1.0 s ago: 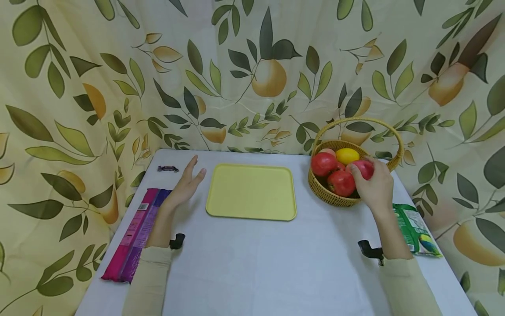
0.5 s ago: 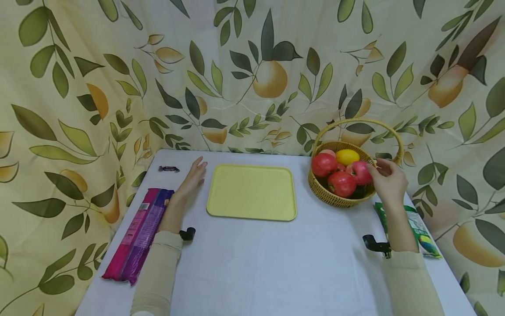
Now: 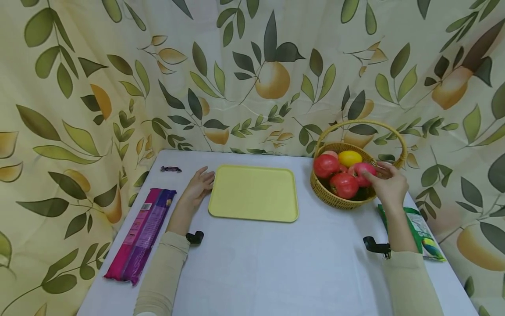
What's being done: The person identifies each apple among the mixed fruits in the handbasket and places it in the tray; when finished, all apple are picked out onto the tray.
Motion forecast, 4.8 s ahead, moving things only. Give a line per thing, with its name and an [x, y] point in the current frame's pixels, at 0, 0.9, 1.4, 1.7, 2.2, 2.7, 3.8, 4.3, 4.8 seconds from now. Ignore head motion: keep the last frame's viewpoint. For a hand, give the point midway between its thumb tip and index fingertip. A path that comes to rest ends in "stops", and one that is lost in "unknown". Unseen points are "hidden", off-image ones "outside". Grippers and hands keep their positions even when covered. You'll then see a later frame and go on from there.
pinkish-red apple: [364, 174] [367, 173] [357, 166] [342, 160] [326, 155] [308, 152] [267, 156] [253, 159] [239, 165]
right hand: [379, 165] [386, 166] [380, 158] [364, 152] [347, 146] [326, 144] [284, 148] [269, 152] [254, 157]

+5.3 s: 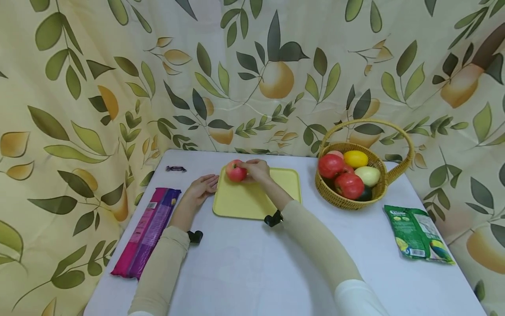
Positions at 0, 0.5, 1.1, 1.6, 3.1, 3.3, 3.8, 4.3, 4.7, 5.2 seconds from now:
red apple: [349, 185] [349, 185] [349, 185] [349, 185] [350, 185] [350, 185] [351, 186] [355, 182] [355, 178] [350, 173]
right hand: [250, 164] [251, 165] [266, 152] [295, 144] [361, 179] [361, 180] [366, 179] [371, 174] [374, 170] [369, 164]

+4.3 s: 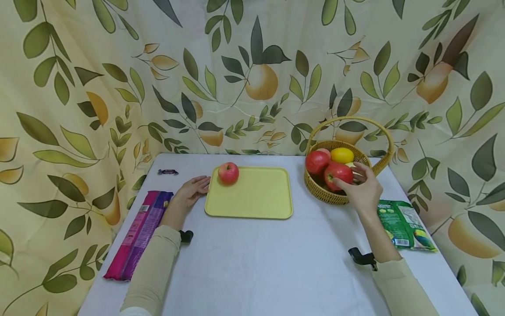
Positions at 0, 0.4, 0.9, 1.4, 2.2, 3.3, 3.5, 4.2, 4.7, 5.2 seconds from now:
red apple: [339, 176] [339, 173] [333, 168] [322, 167] [298, 160] [273, 159] [270, 160] [262, 165] [258, 170] [259, 170]
right hand: [355, 169] [356, 165] [352, 160] [341, 157] [316, 152] [290, 152] [286, 153] [277, 158] [273, 163] [274, 163]

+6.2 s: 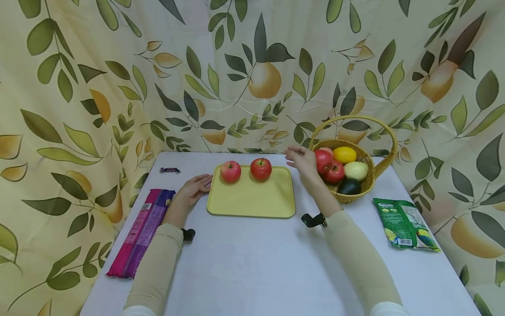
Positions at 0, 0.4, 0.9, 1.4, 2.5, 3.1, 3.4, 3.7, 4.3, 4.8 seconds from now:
red apple: [323, 161] [323, 161] [323, 161] [323, 161] [319, 161] [320, 162] [320, 163] [321, 161] [309, 161] [298, 162]
right hand: [296, 149] [313, 144] [334, 142] [345, 149] [337, 153] [339, 155] [339, 155] [339, 153] [327, 152] [316, 154]

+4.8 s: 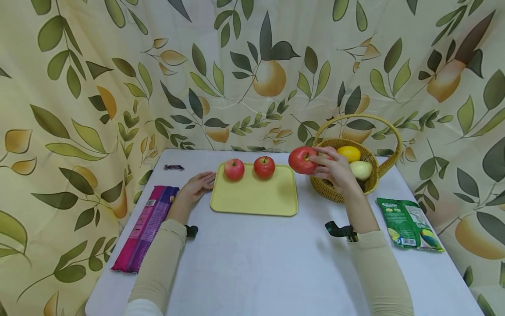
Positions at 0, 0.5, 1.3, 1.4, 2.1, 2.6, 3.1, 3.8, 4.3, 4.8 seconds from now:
red apple: [303, 160] [294, 162] [274, 167] [271, 169] [248, 178] [240, 184] [236, 188] [234, 192] stops
right hand: [320, 152] [312, 154] [290, 160] [287, 161] [263, 171] [254, 176] [250, 181] [248, 184] [257, 175] [267, 164]

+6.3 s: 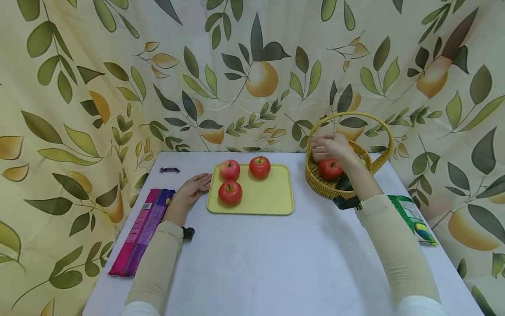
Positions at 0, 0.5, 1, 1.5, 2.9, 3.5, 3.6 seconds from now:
red apple: [331, 169] [331, 169] [329, 169] [323, 172] [322, 166] [321, 161] [320, 161]
right hand: [321, 138] [337, 147] [342, 155] [333, 164] [337, 157] [336, 153] [334, 153]

